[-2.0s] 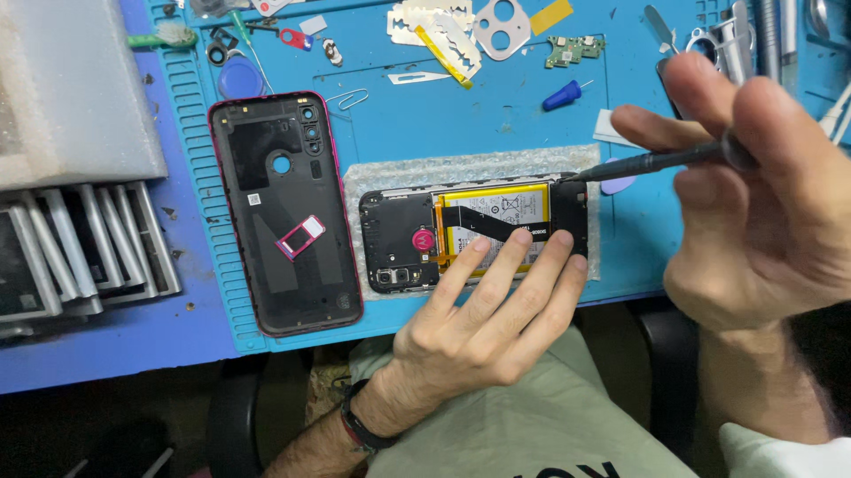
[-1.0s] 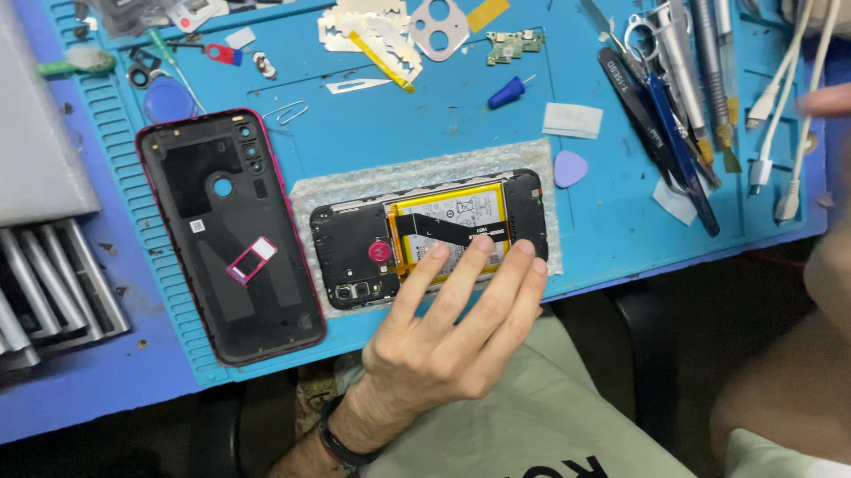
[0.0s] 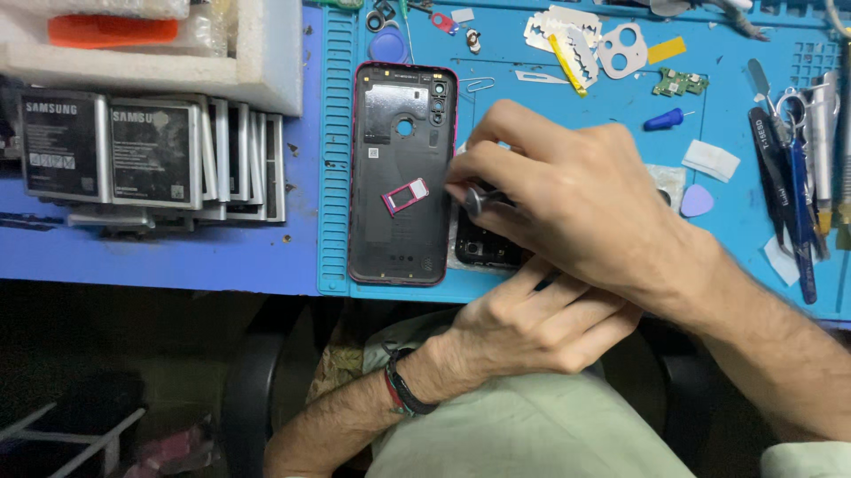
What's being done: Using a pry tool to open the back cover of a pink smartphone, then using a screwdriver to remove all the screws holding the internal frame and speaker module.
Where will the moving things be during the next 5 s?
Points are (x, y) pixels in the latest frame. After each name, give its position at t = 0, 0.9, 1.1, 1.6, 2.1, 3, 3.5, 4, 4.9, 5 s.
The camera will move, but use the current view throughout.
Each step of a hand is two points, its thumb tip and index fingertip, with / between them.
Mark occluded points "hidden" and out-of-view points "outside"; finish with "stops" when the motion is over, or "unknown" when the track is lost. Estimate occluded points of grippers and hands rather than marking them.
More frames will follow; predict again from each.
gray precision screwdriver: (479, 200) outside outside (844, 210) (822, 210) (818, 197) (794, 201) (795, 208) (785, 198) (788, 197)
left hand: (619, 298)/(632, 299) (658, 280)/(666, 270) (664, 281)/(671, 271) (665, 279)/(674, 270) (720, 229)/(740, 171) (644, 151)/(655, 153) unknown
right hand: (472, 190)/(462, 172) outside outside (816, 211)/outside (783, 232)/outside outside outside (844, 211)/outside (844, 195)/outside (844, 201)/outside

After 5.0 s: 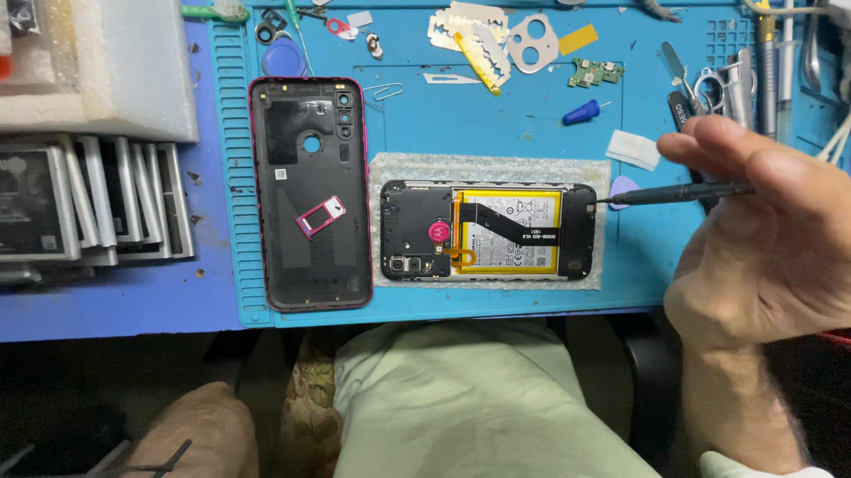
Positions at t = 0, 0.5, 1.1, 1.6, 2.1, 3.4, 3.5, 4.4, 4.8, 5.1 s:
gray precision screwdriver: (691, 193) (703, 193) (696, 187) (720, 213) (682, 223) (686, 242) (703, 250) (696, 226) (694, 208) (693, 206)
right hand: (744, 193)/(773, 163) (752, 201)/(788, 167) (750, 194)/(805, 144) (805, 217)/(792, 169) (762, 231)/(736, 188) (705, 278)/(786, 255) (682, 297)/(758, 263) (755, 237)/(771, 229) (743, 226)/(754, 197) (761, 227)/(774, 180)

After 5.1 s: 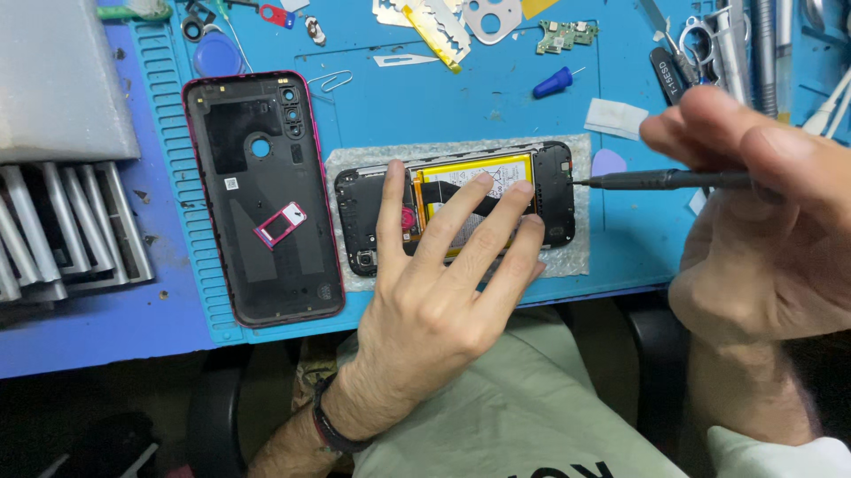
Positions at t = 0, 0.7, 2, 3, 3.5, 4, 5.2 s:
gray precision screwdriver: (678, 179) (690, 178) (734, 181) (728, 170) (728, 170) (703, 189) (694, 218)
left hand: (541, 241)/(531, 225) (539, 234)/(531, 226) (569, 164)/(560, 212) (598, 195)/(574, 181) (379, 175)/(381, 178) (233, 200)/(216, 203) (520, 218)/(527, 204)
right hand: (755, 198)/(768, 143) (757, 196)/(799, 130) (815, 181)/(790, 167) (824, 159)/(814, 112) (808, 169)/(755, 146) (769, 176)/(769, 139) (775, 220)/(731, 171)

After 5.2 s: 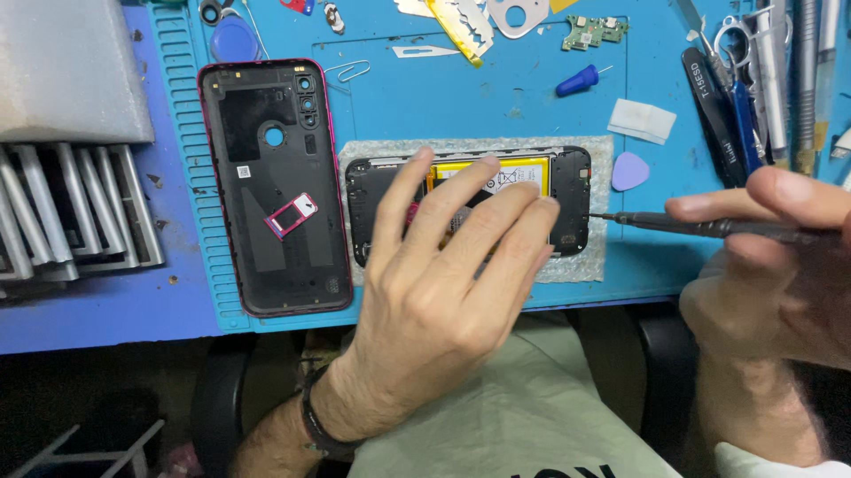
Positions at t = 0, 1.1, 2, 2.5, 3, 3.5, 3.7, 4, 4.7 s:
gray precision screwdriver: (718, 228) (679, 240) (708, 230) (706, 210) (704, 225) (706, 223) (708, 209) (707, 220) (769, 215)
left hand: (536, 220)/(545, 207) (643, 272)/(617, 189) (523, 265)/(492, 157) (525, 264)/(493, 158) (525, 265)/(493, 158) (524, 265)/(493, 156) (529, 259)/(493, 155) (597, 225)/(591, 185) (631, 211)/(596, 243)
right hand: (807, 235)/(761, 181) (725, 260)/(771, 252) (743, 242)/(803, 218) (784, 223)/(802, 188) (783, 223)/(812, 196) (743, 243)/(813, 208) (769, 243)/(823, 181) (793, 251)/(827, 200) outside/(820, 191)

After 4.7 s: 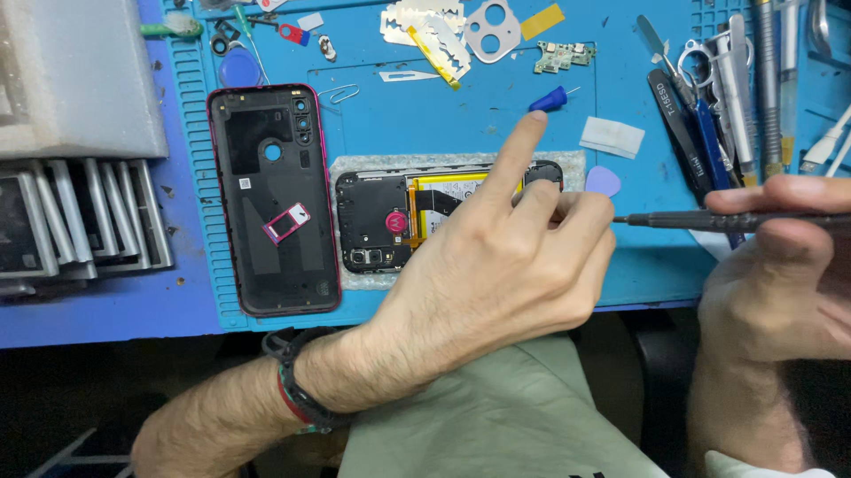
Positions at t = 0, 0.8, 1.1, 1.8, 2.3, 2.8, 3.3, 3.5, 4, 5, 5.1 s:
gray precision screwdriver: (731, 222) (728, 203) (716, 204) (699, 236) (678, 242) (686, 231) (671, 247) (626, 265) (637, 261) (653, 262) (641, 260)
opened smartphone with yellow-edged battery: (451, 216) (441, 220) (441, 220) (441, 220) (448, 209) (443, 200) (437, 200) (429, 205) stops
left hand: (584, 215)/(560, 247) (565, 199)/(562, 218) (276, 185)/(269, 198) (340, 243)/(336, 214) (488, 257)/(465, 175) (491, 249)/(468, 166) (493, 248)/(469, 164) (549, 265)/(544, 177) (627, 281)/(619, 204) (586, 261)/(600, 243) (605, 258)/(571, 243)
right hand: (805, 220)/(782, 199) (808, 201)/(791, 172) (804, 207)/(758, 182) (793, 234)/(779, 189) (750, 249)/(745, 215) (737, 233)/(733, 210) (702, 252)/(725, 247) (651, 306)/(707, 300) (653, 303)/(703, 290) (699, 308)/(713, 264) (672, 307)/(706, 263)

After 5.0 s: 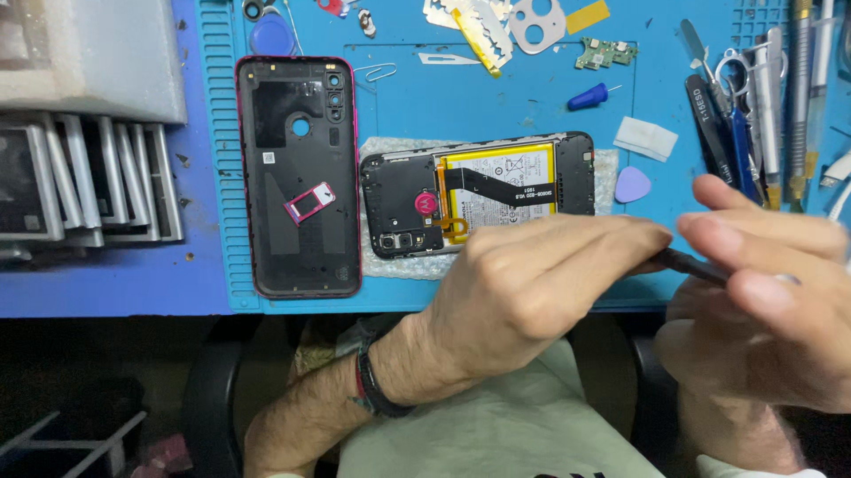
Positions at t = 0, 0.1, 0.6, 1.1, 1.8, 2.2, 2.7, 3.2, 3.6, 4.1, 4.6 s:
gray precision screwdriver: (691, 266) (674, 264) (711, 246) (715, 243) (750, 223) (732, 236) (697, 239) (667, 276) (639, 270) (644, 258) (657, 265)
left hand: (641, 259)/(654, 243) (666, 257)/(623, 241) (572, 209)/(570, 249) (572, 209)/(572, 250) (575, 216)/(567, 237) (285, 166)/(277, 172) (357, 174)/(343, 183) (606, 277)/(636, 231) (629, 286)/(610, 222) (638, 278)/(631, 231) (601, 257)/(640, 242)
right hand: (736, 313)/(755, 270) (702, 311)/(743, 269) (783, 278)/(817, 225) (765, 254)/(830, 225) (833, 222)/(781, 205) (831, 234)/(826, 189) (739, 242)/(823, 220) (662, 343)/(721, 298) (664, 306)/(697, 292) (683, 284)/(685, 266) (653, 270)/(693, 262)

